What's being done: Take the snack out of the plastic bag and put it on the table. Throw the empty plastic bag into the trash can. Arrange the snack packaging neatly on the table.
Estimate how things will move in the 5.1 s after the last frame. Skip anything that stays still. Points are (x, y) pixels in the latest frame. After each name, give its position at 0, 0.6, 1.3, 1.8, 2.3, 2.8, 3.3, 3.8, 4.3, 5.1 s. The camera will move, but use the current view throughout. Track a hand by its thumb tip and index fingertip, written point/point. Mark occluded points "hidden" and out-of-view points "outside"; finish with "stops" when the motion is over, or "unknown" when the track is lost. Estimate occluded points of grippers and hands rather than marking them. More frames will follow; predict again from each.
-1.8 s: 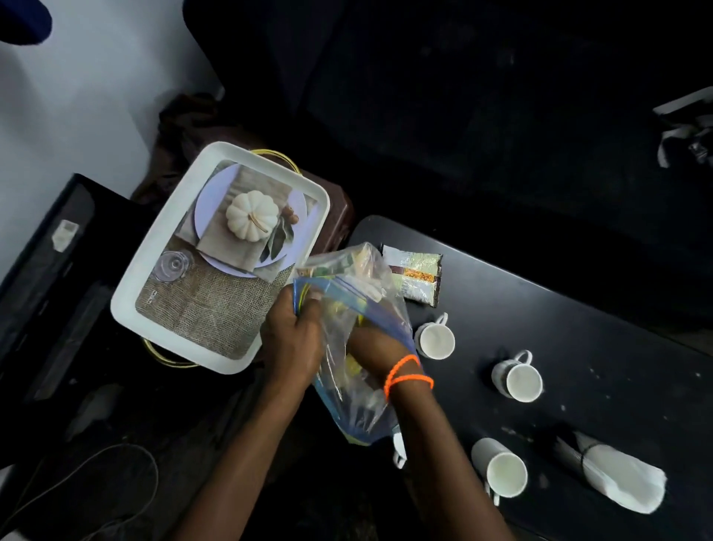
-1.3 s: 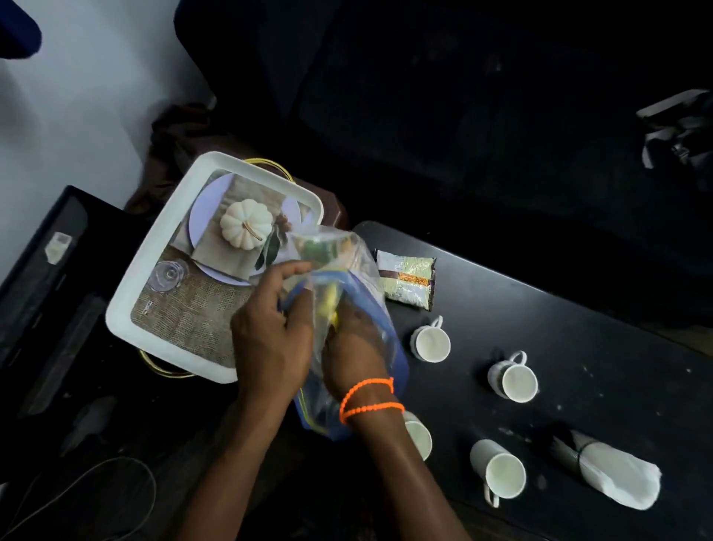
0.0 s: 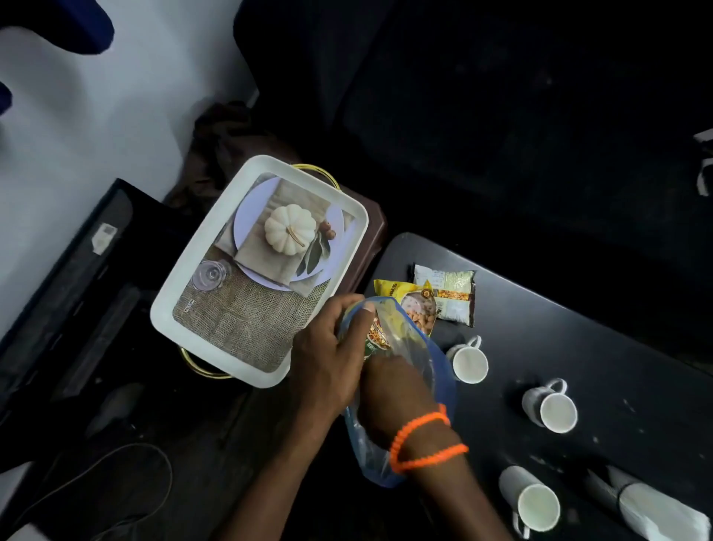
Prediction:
clear plastic zip bag with blue rim: (399, 385) (368, 391) (371, 417) (376, 381) (523, 334) (639, 389) outside outside stops
green snack packet: (375, 337) (388, 332) (428, 275) (417, 299) (417, 299) (417, 299) (417, 299) (417, 299) (417, 299) (423, 297)
left hand: (368, 304)/(364, 298) (350, 316)/(349, 311) (328, 332)/(349, 316) (343, 301)/(357, 321) (566, 315)/(601, 330) outside outside outside outside (415, 284)/(404, 298)
right hand: (357, 373)/(348, 364) (370, 372)/(368, 348) (431, 304)/(447, 281) (462, 320)/(466, 300) (635, 384)/(652, 379) outside outside outside outside (443, 311)/(452, 298)

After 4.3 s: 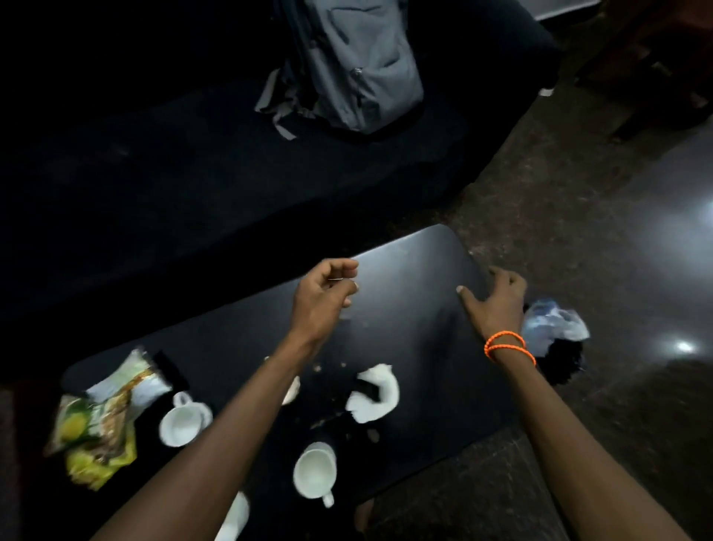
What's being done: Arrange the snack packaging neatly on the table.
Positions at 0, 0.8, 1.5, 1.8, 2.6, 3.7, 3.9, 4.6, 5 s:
green snack packet: (87, 424) (87, 420) (189, 316) (280, 301) (303, 303) (293, 304) stops
brown and white snack packet: (131, 383) (131, 383) (131, 383) (131, 383) (131, 383) (122, 342) (148, 320) (194, 338) (193, 335)
left hand: (354, 286)/(359, 268) (56, 422)/(76, 435) (167, 306)/(158, 303) (272, 304)/(265, 298) (302, 313)/(287, 290) (136, 357)/(124, 337) (162, 343)/(154, 322) (213, 348)/(202, 313) (210, 346)/(194, 313)
right hand: (461, 292)/(490, 274) (95, 420)/(117, 393) (188, 330)/(205, 314) (276, 311)/(297, 302) (303, 316)/(308, 285) (138, 357)/(141, 335) (183, 329)/(174, 321) (219, 347)/(208, 315) (229, 322)/(231, 293)

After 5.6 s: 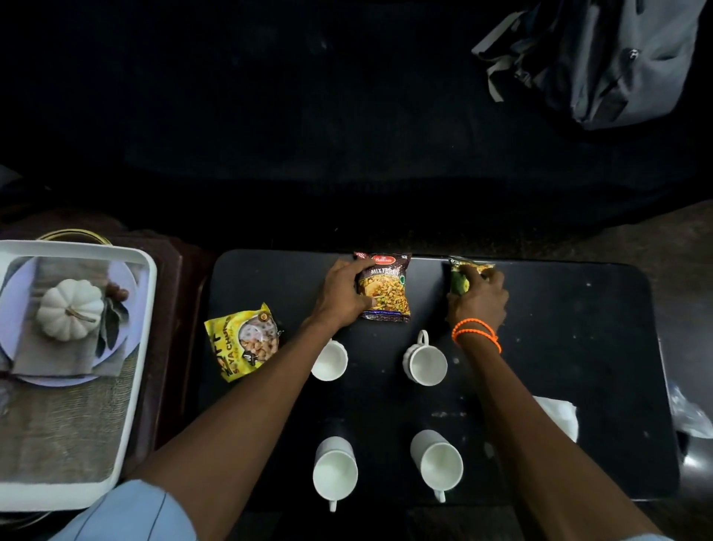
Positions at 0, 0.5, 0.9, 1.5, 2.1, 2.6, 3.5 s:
yellow snack packet: (243, 340) (243, 340) (234, 342) (256, 280) (283, 279) (287, 279) (292, 286)
brown and white snack packet: (383, 287) (369, 288) stops
left hand: (375, 304)/(369, 260) (240, 295)/(230, 296) (220, 338)/(204, 331) (242, 291)/(246, 275) (283, 290)/(274, 255) (280, 274)/(274, 245) (283, 272)/(267, 246)
right hand: (452, 299)/(463, 271) (362, 275)/(371, 249) (246, 325)/(266, 307) (289, 267)/(284, 259) (305, 275)/(318, 253) (315, 283)/(297, 261) (306, 288)/(310, 261)

